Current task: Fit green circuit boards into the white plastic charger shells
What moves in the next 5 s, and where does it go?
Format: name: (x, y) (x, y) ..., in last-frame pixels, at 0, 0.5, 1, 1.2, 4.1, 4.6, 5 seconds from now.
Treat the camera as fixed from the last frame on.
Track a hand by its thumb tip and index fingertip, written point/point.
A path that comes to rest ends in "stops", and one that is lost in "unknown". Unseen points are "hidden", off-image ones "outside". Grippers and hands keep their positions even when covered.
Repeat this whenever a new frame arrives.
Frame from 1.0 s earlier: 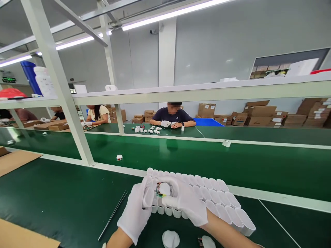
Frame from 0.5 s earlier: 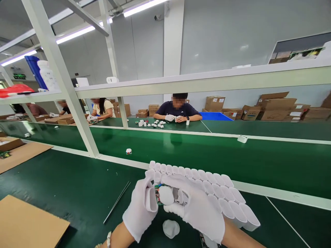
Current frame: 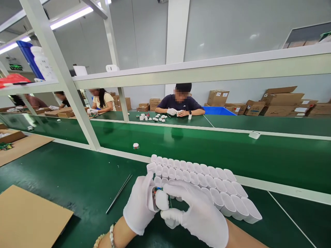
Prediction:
white plastic charger shell: (153, 198) (153, 200) (154, 202) (158, 207) hidden (247, 161) (247, 161)
green circuit board with white pad: (162, 200) (160, 204) (160, 206) (160, 210) hidden hidden hidden
white plastic charger shell: (151, 168) (151, 168) (151, 168) (151, 168) (151, 168) (145, 168) (148, 174)
green circuit board with white pad: (136, 146) (136, 146) (136, 146) (136, 146) (136, 146) (204, 160) (185, 178)
left hand: (152, 187)/(153, 171) (152, 188)/(159, 186) (156, 197)/(164, 182) (160, 203)/(164, 176) (143, 174)/(146, 164) (145, 169)/(149, 165) (150, 175)/(153, 169)
right hand: (164, 209)/(167, 210) (162, 210)/(166, 217) (157, 217)/(164, 213) (157, 204)/(163, 199) unknown

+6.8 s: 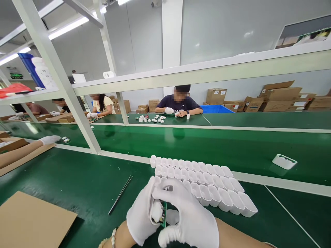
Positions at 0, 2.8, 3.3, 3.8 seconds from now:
white plastic charger shell: (156, 209) (160, 219) (163, 219) (165, 225)
green circuit board with white pad: (159, 211) (159, 217) (161, 217) (164, 223)
left hand: (163, 205)/(159, 175) (179, 237)/(175, 185) (180, 231)/(160, 175) (177, 237)/(173, 194)
right hand: (157, 246)/(153, 212) (160, 202)/(154, 195) (169, 208)/(166, 221) (164, 210)/(165, 221)

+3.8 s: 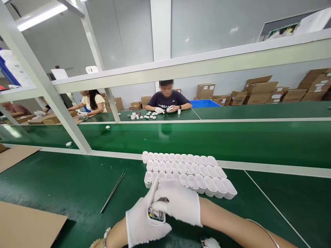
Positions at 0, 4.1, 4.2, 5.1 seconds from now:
white plastic charger shell: (157, 216) (208, 147) stops
white plastic charger shell: (145, 156) (142, 163) (147, 169) (145, 181)
green circuit board with white pad: hidden (154, 155) (154, 159) (156, 181)
left hand: (167, 225)/(164, 187) (149, 165)/(146, 155) (152, 172)/(151, 160) (153, 182)/(151, 169)
right hand: (155, 202)/(156, 212) (151, 158)/(148, 150) unknown

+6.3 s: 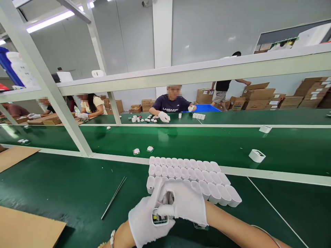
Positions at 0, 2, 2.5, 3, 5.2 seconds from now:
white plastic charger shell: (161, 217) (198, 150) stops
white plastic charger shell: (151, 185) (151, 184) (146, 178) (149, 176) (150, 201)
green circuit board with white pad: (150, 149) (150, 149) (173, 191) (182, 234) (182, 234)
green circuit board with white pad: (137, 152) (137, 152) (137, 152) (137, 152) (161, 204)
left hand: (168, 217)/(167, 202) (147, 189)/(150, 186) (148, 181)/(151, 178) (150, 183)/(155, 174) (150, 194)/(157, 190)
right hand: (157, 209)/(161, 208) (179, 148)/(181, 145) (176, 194)/(178, 194) (180, 152)/(182, 153) (164, 209)/(165, 213)

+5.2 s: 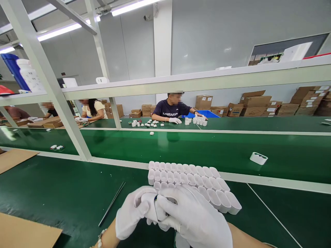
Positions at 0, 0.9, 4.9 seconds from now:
white plastic charger shell: (149, 206) (158, 222) (206, 167)
green circuit board with white pad: (181, 241) (181, 241) outside
green circuit board with white pad: (160, 209) (158, 222) hidden
white plastic charger shell: (152, 177) (152, 177) (146, 180)
left hand: (149, 198)/(156, 195) (166, 239)/(166, 213) (146, 179)/(147, 184)
right hand: (163, 214)/(164, 218) (167, 204)/(163, 216) outside

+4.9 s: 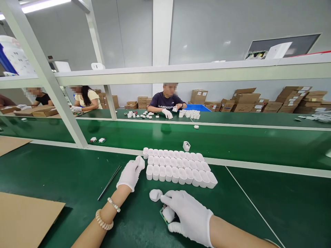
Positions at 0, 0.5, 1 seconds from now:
green circuit board with white pad: (168, 214) (168, 174) hidden
white plastic charger shell: (140, 163) (145, 168) (146, 182)
left hand: (140, 162)/(141, 167) (150, 170)/(147, 166) (143, 175)/(149, 172)
right hand: (173, 226)/(170, 219) (168, 182)/(158, 169) unknown

